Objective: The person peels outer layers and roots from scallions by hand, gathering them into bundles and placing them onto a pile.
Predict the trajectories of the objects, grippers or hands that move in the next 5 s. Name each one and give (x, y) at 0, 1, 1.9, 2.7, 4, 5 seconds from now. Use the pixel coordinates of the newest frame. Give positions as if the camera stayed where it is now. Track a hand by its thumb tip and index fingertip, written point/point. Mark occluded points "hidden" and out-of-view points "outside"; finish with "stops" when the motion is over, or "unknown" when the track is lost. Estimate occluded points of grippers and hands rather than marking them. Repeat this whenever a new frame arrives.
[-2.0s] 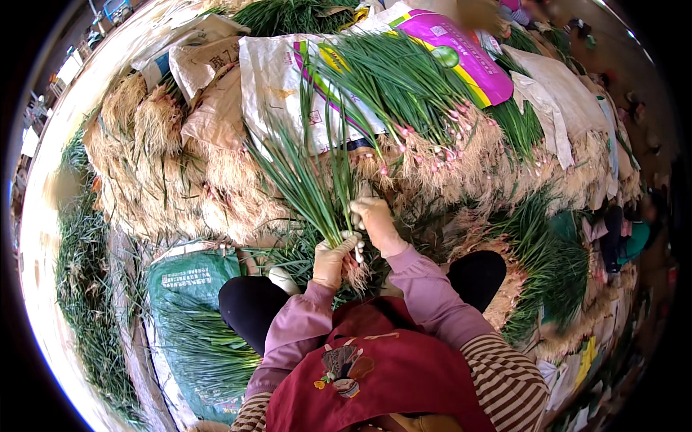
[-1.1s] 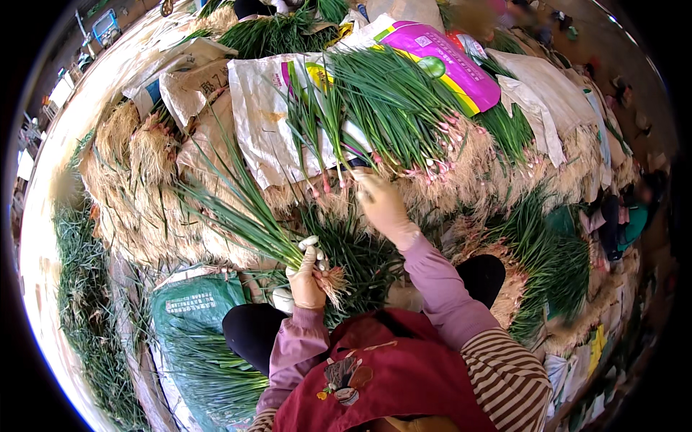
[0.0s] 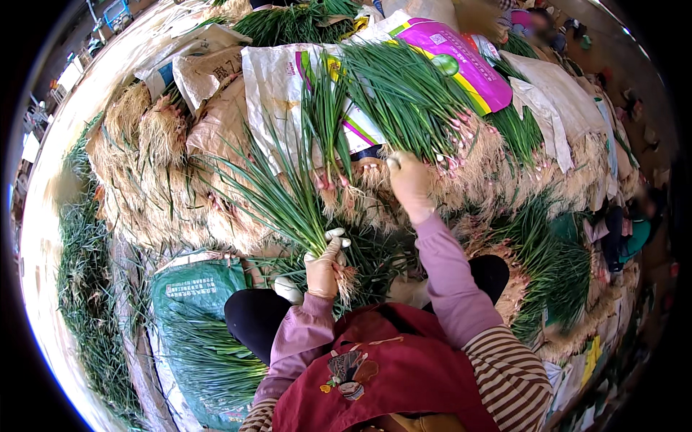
bunch of scallions: (301, 219) (307, 219) (304, 218) (298, 217) (297, 222) (287, 226)
left hand: (335, 238)/(340, 233) (339, 239)/(344, 235) (341, 237)/(345, 234) (337, 238)/(338, 230) (339, 240)/(339, 239) (324, 242)/(323, 239)
right hand: (385, 163)/(389, 162) (403, 223)/(400, 212) (430, 147)/(440, 133) (431, 136)/(435, 130) (376, 277)/(380, 273) (335, 236)/(335, 241)

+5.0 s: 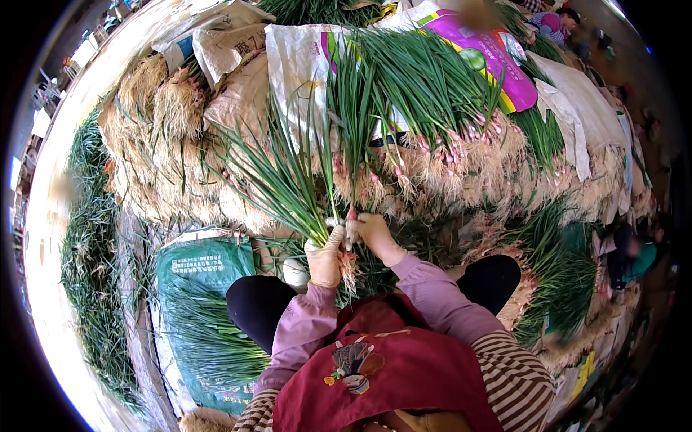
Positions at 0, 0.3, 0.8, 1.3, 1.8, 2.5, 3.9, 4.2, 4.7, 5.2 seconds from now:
bunch of scallions: (303, 207) (313, 204) (333, 206) (339, 206) (338, 209) (305, 196) (346, 203) (332, 203) (331, 199) (337, 204)
single scallion: (388, 140) (385, 137) (381, 190) (386, 198) (388, 196) hidden hidden hidden hidden hidden
left hand: (340, 226)/(339, 224) (350, 226)/(349, 221) (371, 231)/(372, 226) (374, 235)/(374, 234) (372, 233)/(372, 235) (337, 226)/(350, 209) (381, 233)/(388, 235) (363, 228)/(369, 220) (369, 229)/(368, 219) (374, 229)/(376, 229)
right hand: (350, 221)/(349, 226) (382, 173)/(391, 169) (381, 230)/(384, 236) (387, 229)/(380, 237) (390, 234)/(393, 235) (395, 168)/(386, 153) (390, 224)/(383, 218) (453, 153)/(453, 146) (448, 116)/(444, 117) (394, 219)/(392, 221)

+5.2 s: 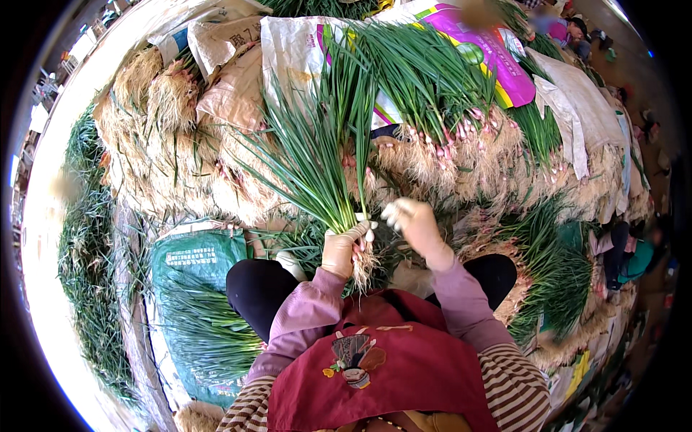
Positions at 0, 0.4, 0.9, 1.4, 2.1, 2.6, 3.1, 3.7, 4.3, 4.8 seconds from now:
bunch of scallions: (329, 197) (335, 199) (316, 193) (333, 197) (318, 193) (307, 190) (312, 194) (306, 196) (310, 193) (322, 196)
left hand: (366, 222)/(368, 221) (374, 231)/(371, 231) (355, 215)/(354, 209) (368, 223)/(372, 226) (352, 218)/(354, 216) (343, 214)/(345, 213) (347, 217)/(349, 210) (341, 216)/(345, 211) (348, 212)/(349, 204) (358, 219)/(364, 222)
right hand: (386, 212)/(384, 214) (366, 182)/(367, 184) (425, 139)/(431, 137) (378, 190)/(373, 198) (428, 145)/(441, 131) (448, 129)/(438, 125) (429, 148)/(428, 139) (378, 117)/(375, 112) (375, 155)/(386, 157) (378, 189)/(370, 197)

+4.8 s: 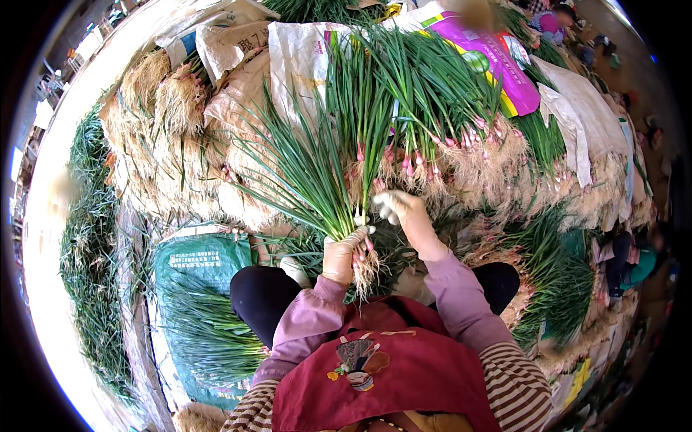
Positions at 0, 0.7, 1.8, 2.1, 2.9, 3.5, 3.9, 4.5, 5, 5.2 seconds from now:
bunch of scallions: (329, 203) (315, 206) (347, 210) (353, 208) (359, 213) (356, 218) (375, 212) (604, 242) (555, 279) (570, 294)
bunch of scallions: hidden hidden hidden hidden hidden hidden hidden (361, 188) (345, 186) (345, 188)
left hand: (364, 227)/(369, 230) (350, 224)/(355, 223) (379, 242)/(376, 243) (377, 244)/(375, 245) (377, 243)/(380, 241) (374, 240)/(379, 243) (377, 238)/(383, 228) (362, 231)/(362, 222) (343, 224)/(347, 215) (333, 221)/(339, 225)
right hand: (384, 197)/(376, 205) (381, 157)/(390, 163) (391, 257)/(395, 255) (377, 223)/(383, 226) (388, 225)/(381, 223) (388, 229)/(385, 228) (370, 258)/(380, 246) (560, 267)/(563, 261) (529, 284)/(535, 289) (538, 261)/(558, 257)

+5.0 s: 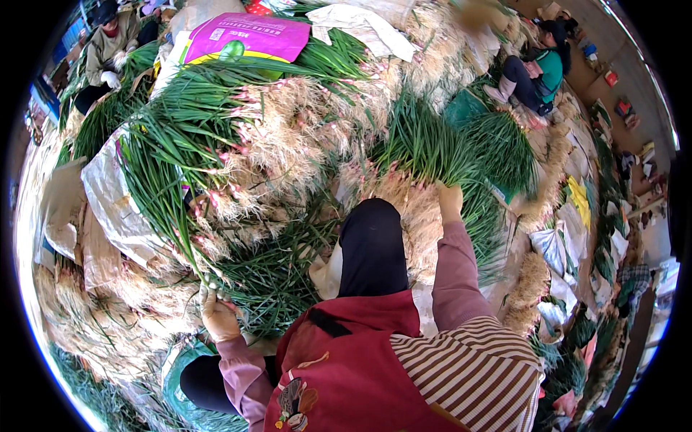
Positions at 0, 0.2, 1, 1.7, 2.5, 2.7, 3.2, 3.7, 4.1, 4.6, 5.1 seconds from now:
bunch of scallions: (452, 164) (475, 168) (475, 168) hidden hidden hidden hidden hidden hidden hidden hidden
bunch of scallions: (190, 257) (195, 257) (179, 258) (126, 302) (194, 269) (199, 269) (203, 277) (181, 290) (176, 300) (177, 307) (174, 315)
left hand: (213, 286)/(212, 275) (208, 288)/(215, 286) (194, 292)/(198, 288) (153, 330)/(150, 304) (218, 286)/(220, 282) (225, 288)/(229, 285) (226, 297)/(231, 292) (210, 309)/(211, 304) (211, 303)/(213, 295) (205, 306)/(207, 299) (199, 304)/(196, 295)
right hand: (440, 182)/(453, 181) (427, 158)/(446, 138) (445, 206)/(472, 196) (363, 149)/(357, 139) (230, 298)/(236, 287) (222, 270)/(228, 273) (227, 265)/(229, 277) (272, 286)/(274, 279) (227, 270)/(235, 268) (207, 262)/(210, 261) (191, 260)/(204, 259)

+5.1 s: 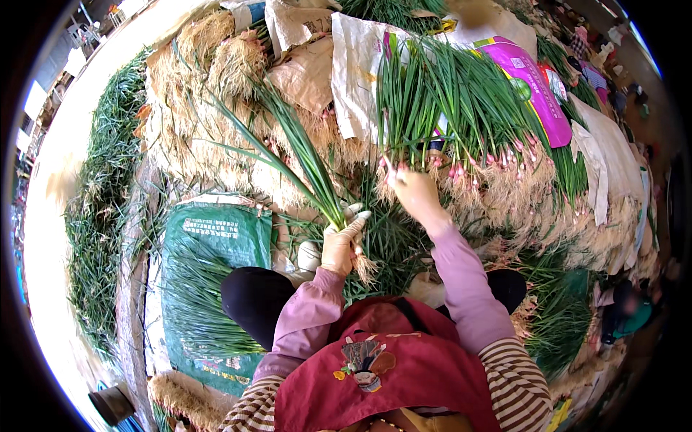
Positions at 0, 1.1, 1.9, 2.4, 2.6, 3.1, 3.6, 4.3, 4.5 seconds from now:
bunch of scallions: (322, 194) (325, 198) (321, 195) (343, 200) (339, 199) (332, 197) (344, 200) (335, 204) (322, 202)
left hand: (362, 215)/(362, 205) (360, 219)/(362, 217) (359, 221)/(361, 217) (374, 228)/(377, 234) (371, 228)/(374, 236) (368, 226)/(364, 221) (373, 228)/(375, 231) (368, 229)/(372, 228) (356, 223)/(358, 216)
right hand: (390, 181)/(394, 191) (395, 149)/(405, 156) (379, 161)/(388, 166) (381, 223)/(379, 234) (368, 216)/(371, 224) (397, 170)/(409, 171) (379, 212)/(378, 216) (374, 220)/(374, 222) (383, 216)/(386, 219)

